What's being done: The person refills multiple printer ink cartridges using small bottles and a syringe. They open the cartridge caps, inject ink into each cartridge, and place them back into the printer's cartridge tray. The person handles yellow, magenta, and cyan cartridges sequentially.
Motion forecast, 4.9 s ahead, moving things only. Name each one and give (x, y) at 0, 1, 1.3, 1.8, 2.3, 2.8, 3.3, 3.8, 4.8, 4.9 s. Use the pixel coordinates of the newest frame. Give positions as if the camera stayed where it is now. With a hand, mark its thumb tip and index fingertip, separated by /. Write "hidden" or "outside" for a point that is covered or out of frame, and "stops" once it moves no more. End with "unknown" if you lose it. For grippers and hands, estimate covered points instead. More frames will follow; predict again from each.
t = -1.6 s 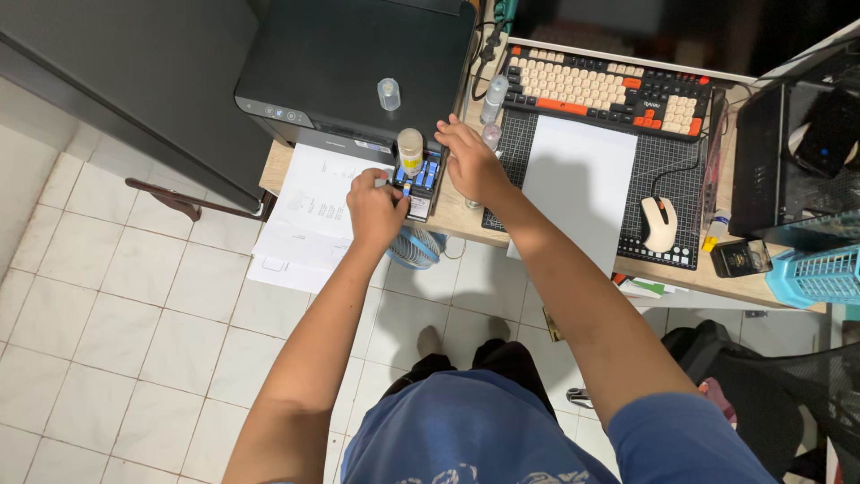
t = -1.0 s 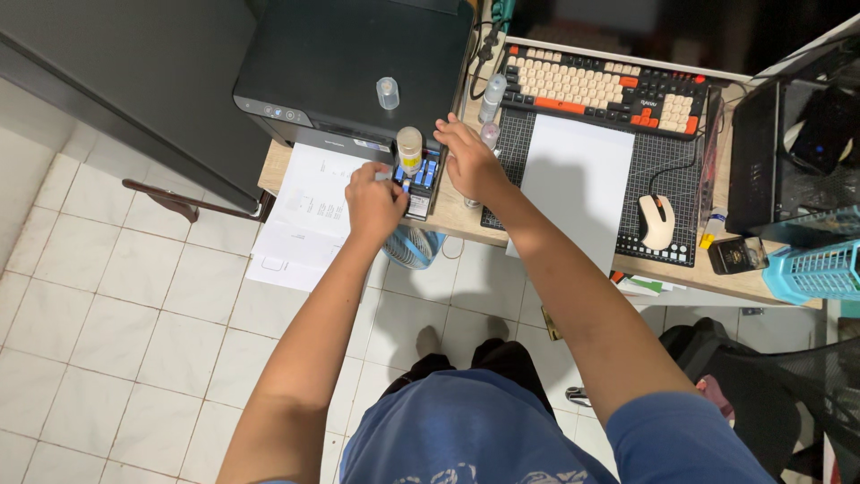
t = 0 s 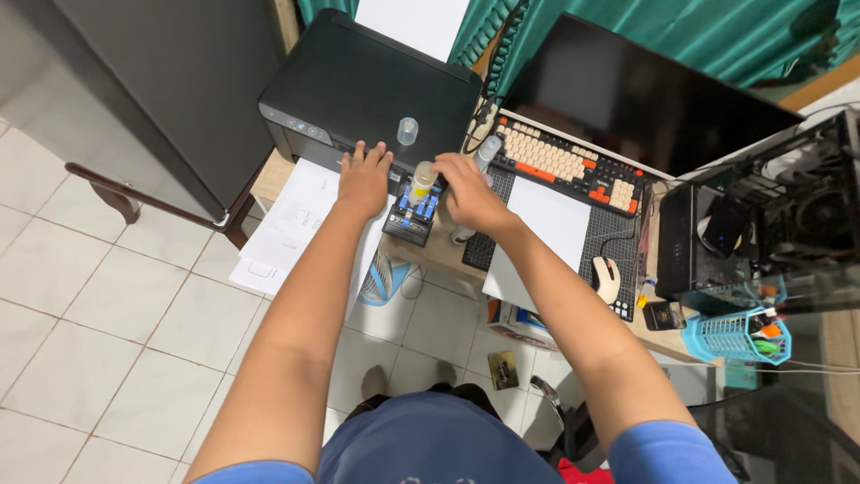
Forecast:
right hand: (458, 194)/(434, 170) (451, 181)/(434, 151) (451, 185)/(433, 160) (423, 201)/(429, 150) (420, 195)/(430, 173) (422, 196)/(431, 173) stops

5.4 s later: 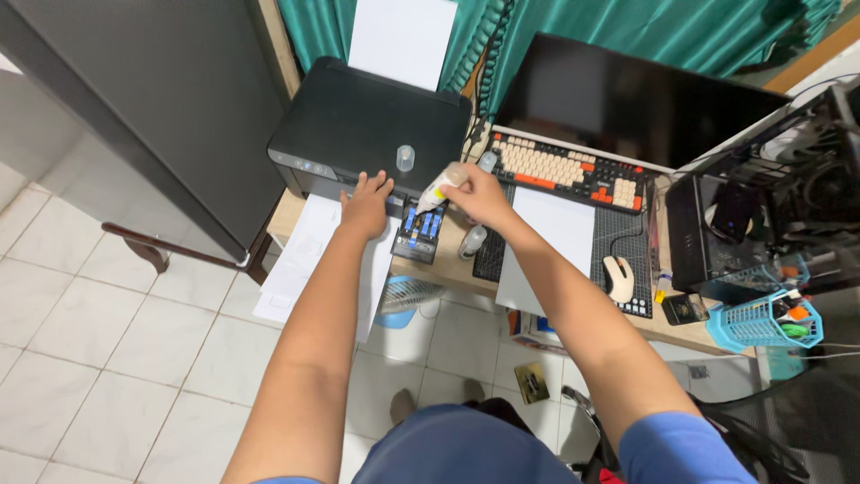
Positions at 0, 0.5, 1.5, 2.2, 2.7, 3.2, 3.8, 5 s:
yellow-label ink bottle: (441, 188) (448, 170) (374, 167) (361, 230) (375, 199) (377, 188) (370, 192) (372, 198)
clear plastic bottle cap: (404, 159) (404, 159) (404, 159) (411, 160) (417, 151) (404, 163) (394, 169) (393, 183)
left hand: (373, 208)/(393, 178) (419, 200)/(412, 170) (359, 159)/(376, 154) (342, 228)/(358, 223) (367, 202)/(370, 193) (367, 184)/(378, 183) (363, 189)/(373, 189) (380, 211)/(372, 193)
right hand: (448, 192)/(453, 179) (477, 173)/(457, 173) (414, 176)/(402, 185) (415, 163)/(404, 154) (429, 161)/(416, 139) (417, 174)/(409, 155) (410, 177)/(398, 166) (399, 173)/(391, 176)

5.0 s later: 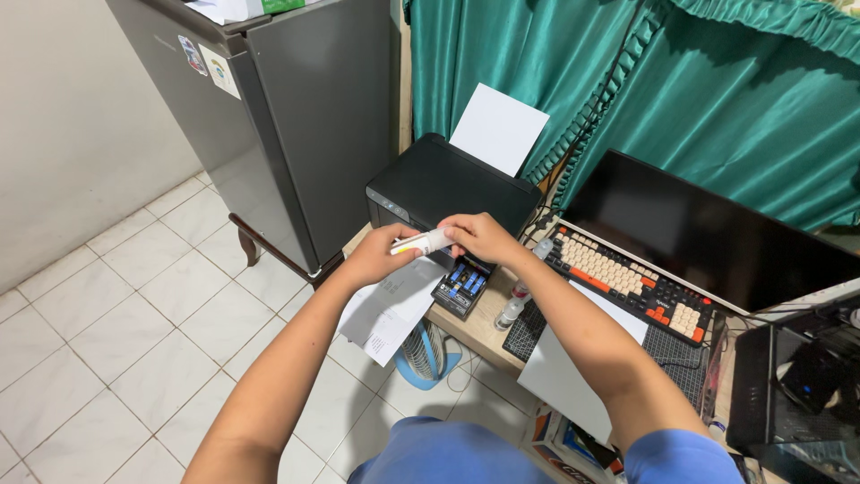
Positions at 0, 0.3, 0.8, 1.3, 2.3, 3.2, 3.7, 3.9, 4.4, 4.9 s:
yellow-label ink bottle: (418, 243) (425, 248) (420, 247) (417, 250) (417, 259) (443, 245) (466, 238) (470, 238) (477, 239) (470, 231)
clear plastic bottle cap: (441, 238) (448, 236) (439, 237) (437, 237) (438, 248) (461, 228) (462, 210) (469, 209) (476, 212) (469, 201)
left hand: (419, 254)/(419, 238) (418, 252)/(421, 246) (414, 250)/(417, 244) (406, 245)/(415, 249) (410, 256)/(414, 260) (440, 250)/(435, 244) (468, 244)/(458, 234) (472, 243)/(466, 231) (481, 244)/(484, 235) (469, 231)/(483, 226)
right hand: (447, 231)/(441, 231) (459, 209)/(445, 242) (443, 224)/(447, 240) (448, 240)/(438, 225) (442, 236)/(440, 247) (482, 220)/(459, 227) (469, 266)/(460, 263) (476, 265)/(463, 266) (497, 263)/(471, 271) (486, 256)/(458, 259)

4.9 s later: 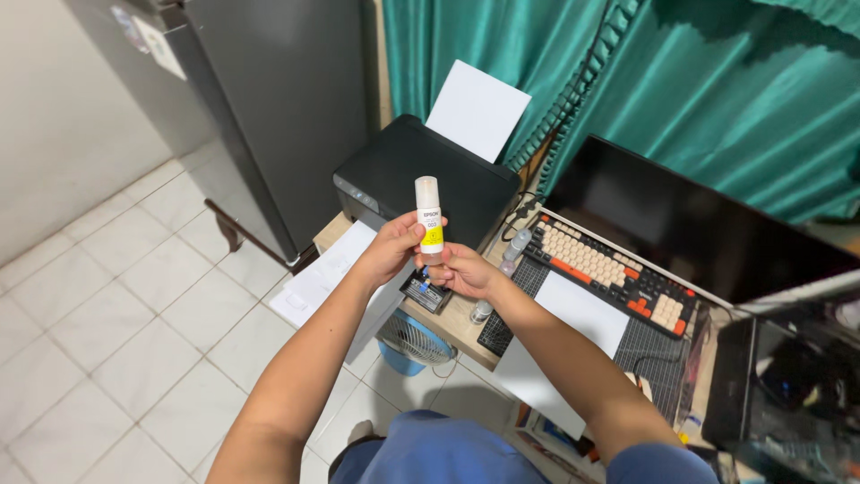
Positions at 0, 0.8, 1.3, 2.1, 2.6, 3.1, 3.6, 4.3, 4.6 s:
yellow-label ink bottle: (430, 222) (438, 227) (436, 226) (434, 218) (465, 240) (505, 234) (508, 254) (496, 289) (496, 289)
clear plastic bottle cap: (426, 190) (434, 197) (431, 195) (428, 187) (475, 223) (528, 225) (527, 244) (501, 287) (501, 287)
left hand: (426, 222)/(444, 216) (424, 229)/(439, 224) (420, 226)/(439, 222) (437, 218)/(438, 217) (462, 260)/(467, 246) (446, 218)/(443, 199) (433, 257)/(423, 242) (413, 273)/(403, 260) (403, 279)/(393, 265)
right hand: (447, 248)/(419, 251) (446, 256)/(426, 261) (439, 249)/(411, 253) (441, 240)/(416, 243) (466, 228)/(467, 206) (527, 233)/(523, 215) (529, 252)/(523, 237) (510, 296)/(496, 277) (513, 290)/(494, 274)

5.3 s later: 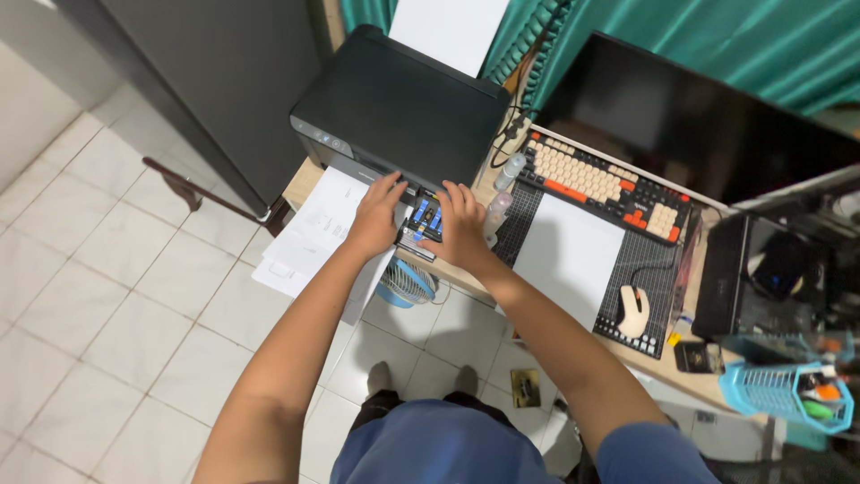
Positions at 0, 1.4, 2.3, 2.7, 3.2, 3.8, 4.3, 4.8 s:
blue ink tank cap: (418, 238) (425, 216) stops
left hand: (387, 217)/(406, 183) (387, 210)/(413, 176) (389, 208)/(415, 176) (417, 210)/(419, 200) (442, 213)/(443, 206) (436, 215)/(442, 210) (424, 250)/(431, 244) (401, 236)/(397, 229)
right hand: (420, 245)/(438, 194) (449, 236)/(435, 219) (452, 218)/(445, 211) (458, 196)/(453, 182) (463, 191)/(457, 175) (463, 193)/(458, 178) (466, 196)/(460, 181) (518, 200)/(510, 190)

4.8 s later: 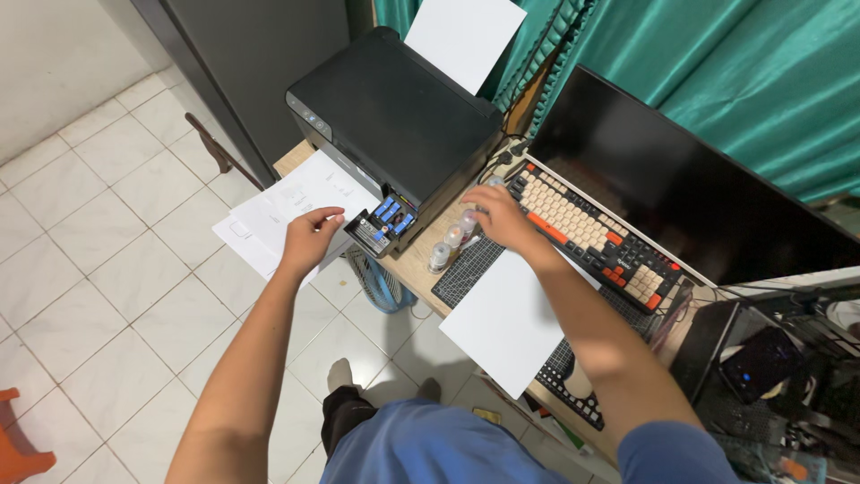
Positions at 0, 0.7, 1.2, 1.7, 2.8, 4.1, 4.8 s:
magenta-label ink bottle: (468, 222) (477, 197) (385, 190) (329, 188) (269, 178) (321, 177) (333, 196)
left hand: (343, 216)/(344, 210) (367, 181)/(371, 175) (385, 176)/(406, 179) (322, 167)/(355, 186) (244, 130)/(274, 124) (307, 136)/(305, 128) (340, 223)/(338, 180)
right hand: (472, 213)/(464, 201) (488, 187)/(478, 168) (404, 154)/(405, 134) (361, 170)/(361, 149) (290, 211)/(285, 202) (350, 173)/(340, 192) (398, 165)/(382, 175)

